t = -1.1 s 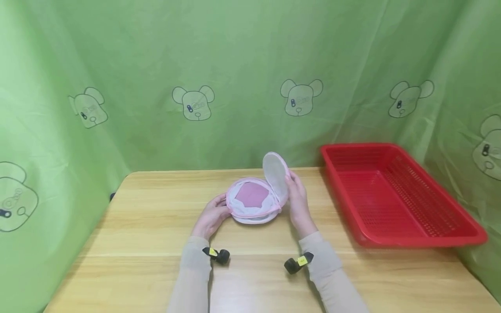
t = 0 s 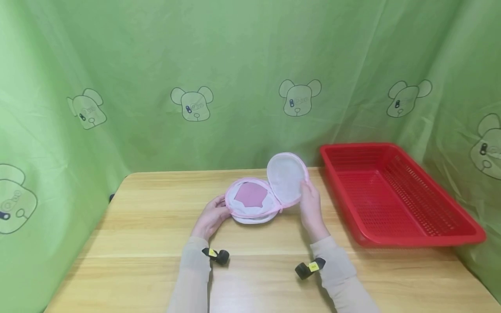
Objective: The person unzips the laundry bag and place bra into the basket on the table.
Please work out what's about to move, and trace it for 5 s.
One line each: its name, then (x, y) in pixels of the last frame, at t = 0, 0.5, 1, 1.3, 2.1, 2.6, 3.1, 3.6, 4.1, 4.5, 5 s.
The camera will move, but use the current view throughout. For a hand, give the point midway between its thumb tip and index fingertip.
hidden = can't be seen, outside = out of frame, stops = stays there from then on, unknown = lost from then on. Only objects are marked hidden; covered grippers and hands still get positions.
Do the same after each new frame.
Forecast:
right hand: (313, 177) (320, 176) (325, 180) (327, 184) (331, 192) (333, 199) (334, 203) (333, 206) (330, 207) (329, 211) (322, 215)

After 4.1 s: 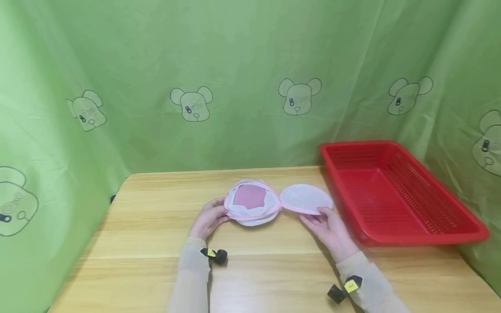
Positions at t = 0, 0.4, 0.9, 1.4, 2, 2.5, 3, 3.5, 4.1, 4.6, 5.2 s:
right hand: (332, 206) (330, 210) (323, 214) (313, 215) (304, 211) (300, 200) (288, 191) (266, 192) (257, 196) stops

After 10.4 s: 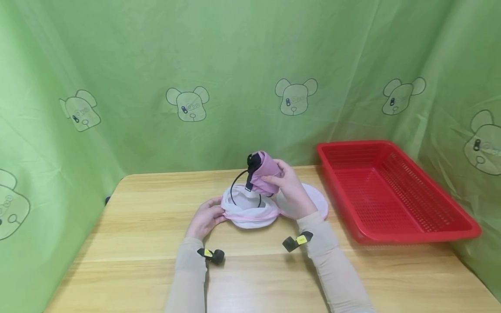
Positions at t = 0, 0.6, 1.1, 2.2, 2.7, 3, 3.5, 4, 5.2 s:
pink bra with black straps: (264, 173) (266, 172) (267, 167) (279, 156) (290, 147) (297, 146) (314, 142) (335, 139) (378, 148)
right hand: (275, 170) (278, 168) (281, 164) (292, 152) (302, 144) (310, 142) (327, 137) (346, 135) (388, 144)

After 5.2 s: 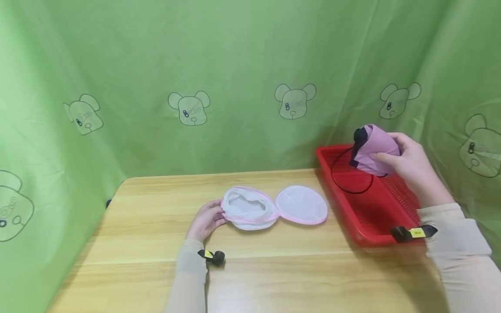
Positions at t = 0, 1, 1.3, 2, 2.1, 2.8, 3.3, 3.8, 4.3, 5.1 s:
pink bra with black straps: (375, 150) (372, 153) (369, 155) (362, 162) (362, 163) (360, 167) (359, 171) (357, 172) (354, 176) (353, 182)
right hand: (384, 147) (380, 150) (376, 152) (371, 158) (371, 159) (370, 162) (370, 166) (369, 168) (364, 171) (362, 177)

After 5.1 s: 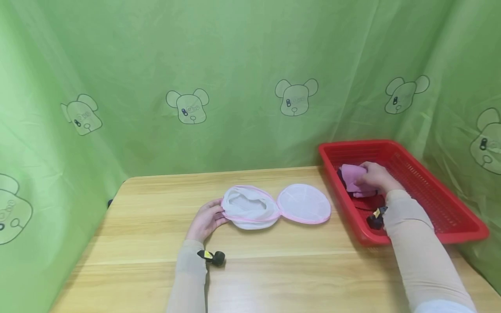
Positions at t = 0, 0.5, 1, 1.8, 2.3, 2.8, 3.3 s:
right hand: (366, 175) (365, 177) (364, 177) (366, 171) (370, 163) (375, 154) unknown

